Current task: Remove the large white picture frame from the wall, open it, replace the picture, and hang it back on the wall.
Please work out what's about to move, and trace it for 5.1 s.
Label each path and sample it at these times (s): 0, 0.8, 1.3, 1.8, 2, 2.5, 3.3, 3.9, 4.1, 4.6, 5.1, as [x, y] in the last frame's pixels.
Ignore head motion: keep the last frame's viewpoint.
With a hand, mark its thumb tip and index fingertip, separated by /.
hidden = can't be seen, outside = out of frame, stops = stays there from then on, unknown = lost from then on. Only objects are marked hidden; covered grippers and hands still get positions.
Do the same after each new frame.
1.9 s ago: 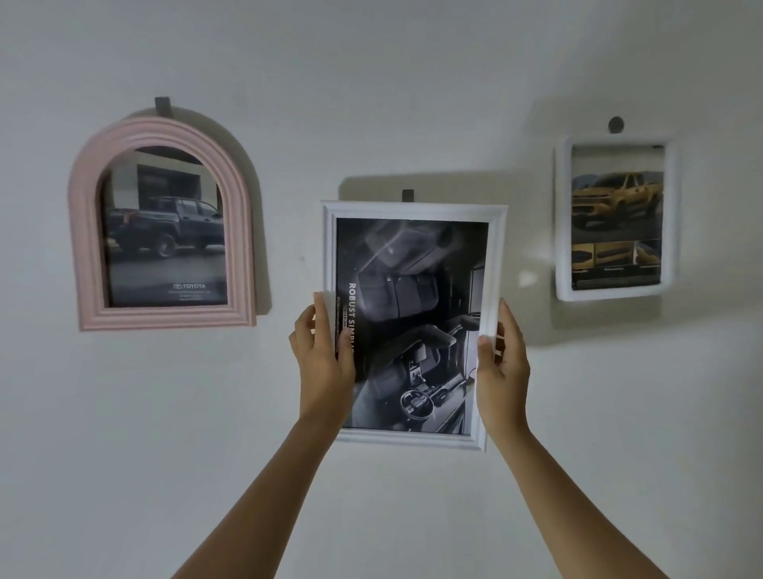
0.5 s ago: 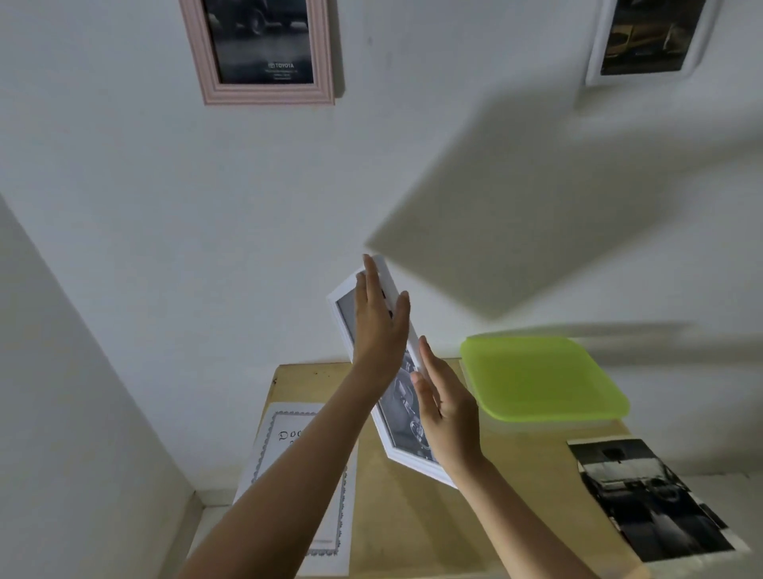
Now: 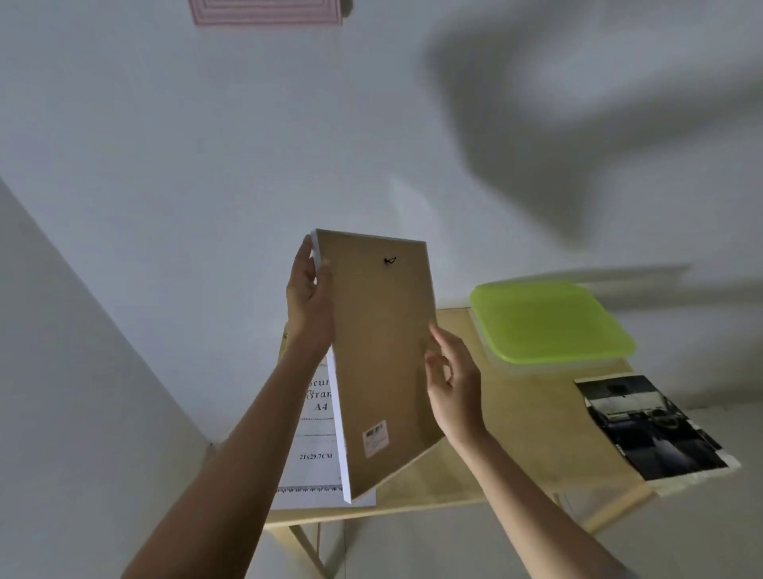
large white picture frame: [377, 361] [447, 430] [451, 423] [452, 423] [446, 415] [436, 413] [437, 408] stops
brown cardboard backing board: [381, 361] [442, 450] [444, 446] [447, 453] [445, 444] [441, 441] [442, 438] [444, 441] [445, 439] [446, 436] [443, 430]
left hand: [324, 261]/[315, 235] [384, 380]/[372, 369] [388, 386]/[374, 375] [393, 369]/[393, 364] [398, 366]/[400, 369] [399, 363]/[397, 366] [378, 365]/[379, 368] [376, 369]/[380, 370] [375, 369]/[380, 370] [376, 369]/[381, 369] [374, 363]/[377, 365]
right hand: [431, 355]/[432, 323] [495, 424]/[496, 402] [490, 421]/[491, 406] [447, 387]/[441, 372] [433, 378]/[433, 366] [433, 376]/[427, 375] [436, 376]/[427, 373] [438, 380]/[429, 375] [440, 377]/[430, 374] [442, 375]/[431, 371] [442, 369]/[430, 364]

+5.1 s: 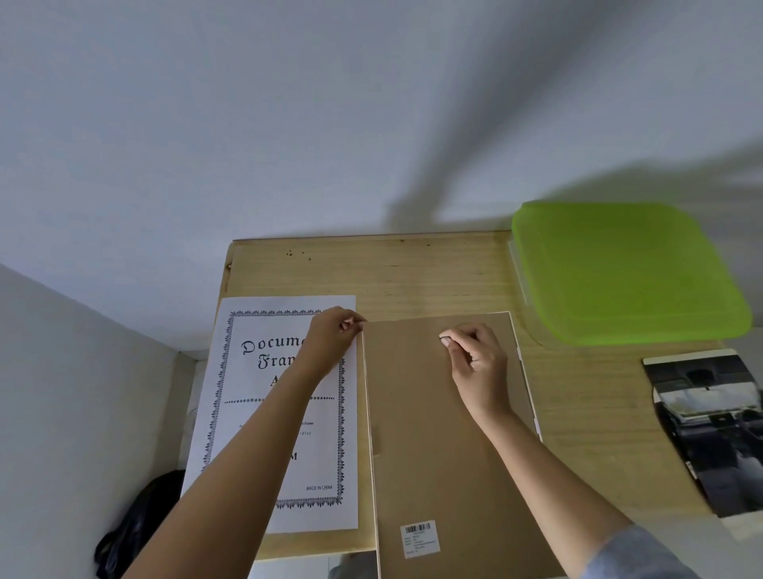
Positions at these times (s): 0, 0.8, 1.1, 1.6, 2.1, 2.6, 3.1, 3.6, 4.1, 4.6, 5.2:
large white picture frame: [454, 439] [442, 435] [436, 430] [416, 424] stops
brown cardboard backing board: [453, 437] [440, 432] [433, 424] [420, 415] [418, 415] [415, 416] [414, 420] [421, 400] [443, 385] [657, 545] [608, 483]
left hand: [359, 322]/[364, 322] [374, 352]/[359, 328] [361, 342]/[343, 317] [362, 342]/[333, 316] [355, 343]/[330, 317] [351, 343]/[329, 318] [350, 342]/[329, 317] [357, 338]/[336, 315] [370, 313]/[347, 284] [567, 459]/[523, 411] [570, 428]/[516, 387]
right hand: [460, 343]/[444, 336] [440, 331]/[429, 327] [430, 320]/[422, 315] [415, 313]/[408, 309] [464, 333]/[472, 316] [471, 340]/[478, 323] [473, 363]/[480, 328] [484, 346]/[494, 316] [521, 322]/[535, 287] [719, 468]/[726, 428] [650, 438]/[656, 405]

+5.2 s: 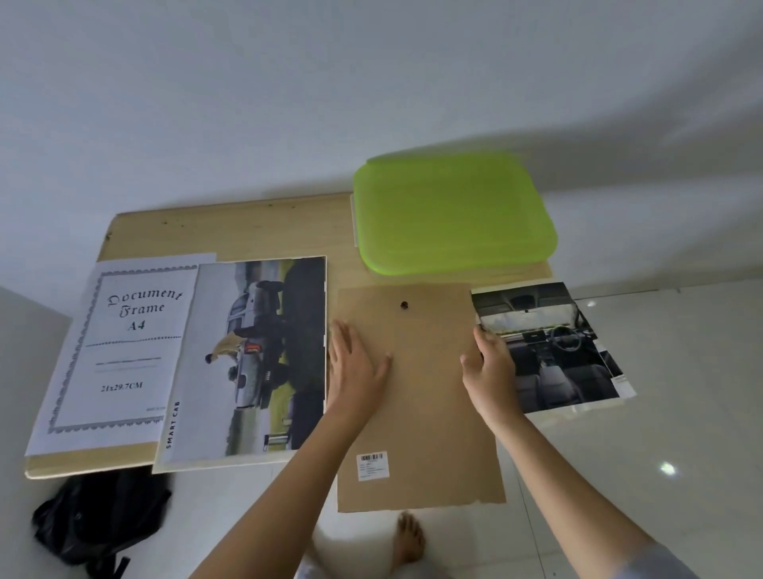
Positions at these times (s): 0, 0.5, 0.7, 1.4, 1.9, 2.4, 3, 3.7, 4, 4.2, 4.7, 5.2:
double-sided pickup truck picture: [253, 356] [253, 356] [253, 356] [253, 356] [241, 360] [238, 363] [227, 369] [392, 359] [550, 399] [580, 399] [581, 375] [582, 381]
left hand: [387, 349]/[344, 318] [391, 349]/[363, 313] [351, 360]/[338, 327] [191, 404]/[170, 371] [193, 404]/[173, 372] [196, 401]/[183, 374] [193, 411]/[171, 373] [332, 361]/[316, 342] [482, 403]/[445, 365] [508, 401]/[473, 363] [524, 384]/[491, 347] [512, 376]/[491, 336]
right hand: [463, 354]/[475, 327] [432, 363]/[438, 336] [398, 362]/[405, 331] [261, 392]/[308, 364] [286, 390]/[304, 356] [272, 392]/[303, 361] [290, 383]/[310, 344] [466, 358]/[471, 301] [614, 412]/[614, 369] [637, 407]/[634, 375] [608, 388]/[617, 361] [564, 374]/[569, 346]

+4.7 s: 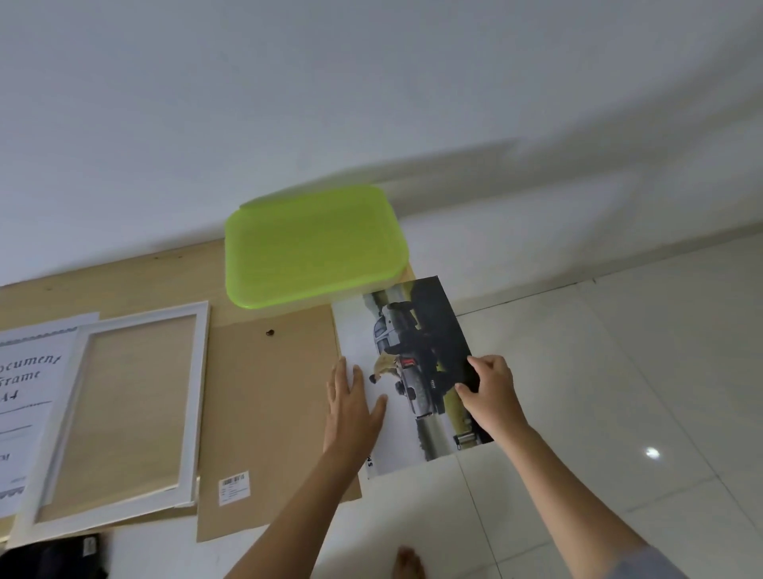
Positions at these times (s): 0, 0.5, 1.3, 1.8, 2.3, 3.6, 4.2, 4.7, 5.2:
large white picture frame: [123, 414] [123, 414] [123, 414] [123, 414] [123, 414] [123, 414] [123, 414] [105, 420] [78, 425]
white Document Frame A4 sheet: [18, 418] [18, 418] [18, 418] outside outside [130, 409] [132, 410] [113, 419] [84, 424]
left hand: [382, 389]/[354, 360] [363, 384]/[348, 349] outside outside outside [107, 478]/[118, 424] [77, 450]/[44, 418] [52, 459]/[22, 426] [25, 471]/outside
right hand: [457, 381]/[467, 354] [412, 374]/[418, 348] outside outside outside [183, 408]/[184, 401] [128, 434]/[143, 396] [125, 433]/[151, 392] [105, 441]/[126, 399]

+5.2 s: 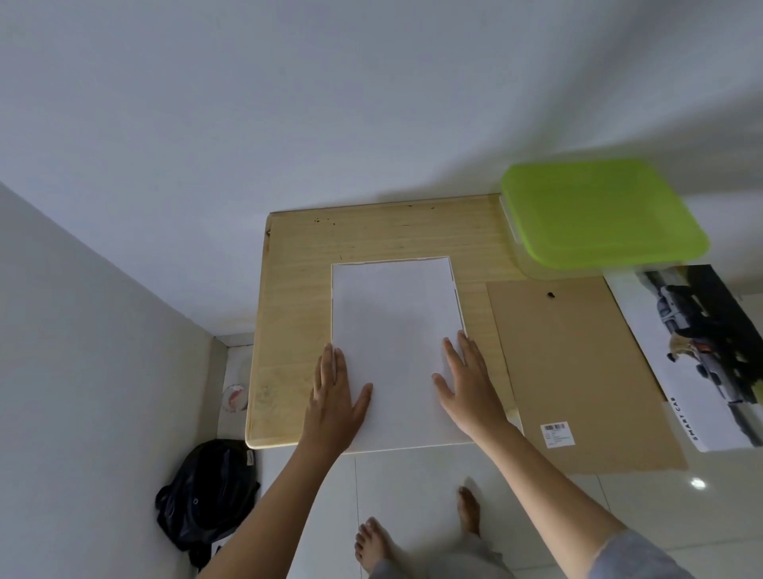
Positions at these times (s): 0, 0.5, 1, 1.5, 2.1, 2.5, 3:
brown cardboard backing board: [575, 370] [575, 370] [562, 381] [564, 385] [570, 390] [436, 330] [391, 329]
left hand: [370, 382]/[335, 346] [542, 390]/[523, 359] [536, 372]/[498, 339] [538, 371]/[508, 355] [520, 352]/[488, 322] [380, 312]/[352, 286] [341, 318]/[318, 293]
right hand: [437, 369]/[445, 334] [568, 374]/[575, 346] [578, 388]/[592, 359] [618, 389]/[629, 364] [634, 379]/[647, 355] [493, 310]/[504, 288] [445, 307]/[453, 288]

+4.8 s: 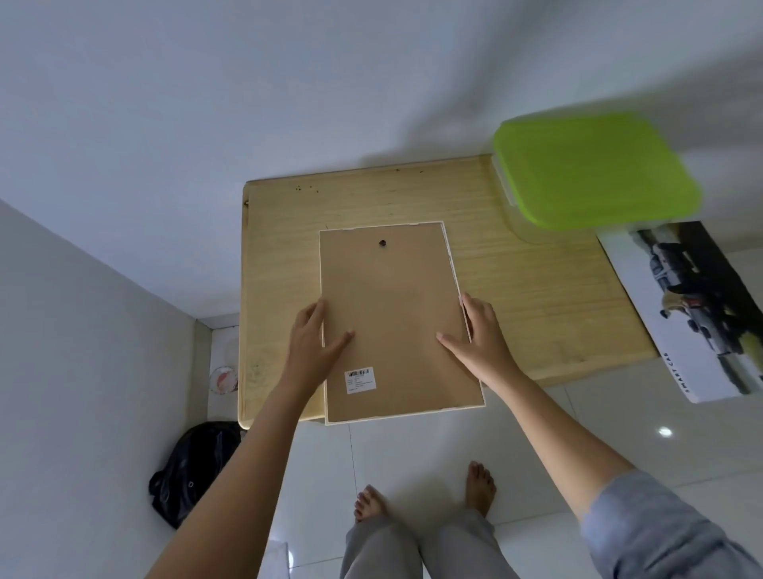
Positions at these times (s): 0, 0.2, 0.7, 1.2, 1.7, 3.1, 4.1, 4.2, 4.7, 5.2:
left hand: [352, 326]/[320, 292] [379, 367]/[324, 308] [383, 385]/[327, 316] [381, 381]/[326, 316] [381, 377]/[323, 317] [375, 275]/[338, 255] [331, 269]/[315, 252] [340, 282]/[315, 262] [337, 292]/[318, 275] [353, 301]/[316, 277]
right hand: [438, 333]/[462, 292] [428, 365]/[467, 308] [422, 382]/[465, 314] [437, 394]/[464, 322] [437, 384]/[461, 325] [419, 264]/[424, 248] [428, 258]/[442, 233] [431, 264]/[445, 237] [436, 277]/[450, 252] [434, 290]/[453, 261]

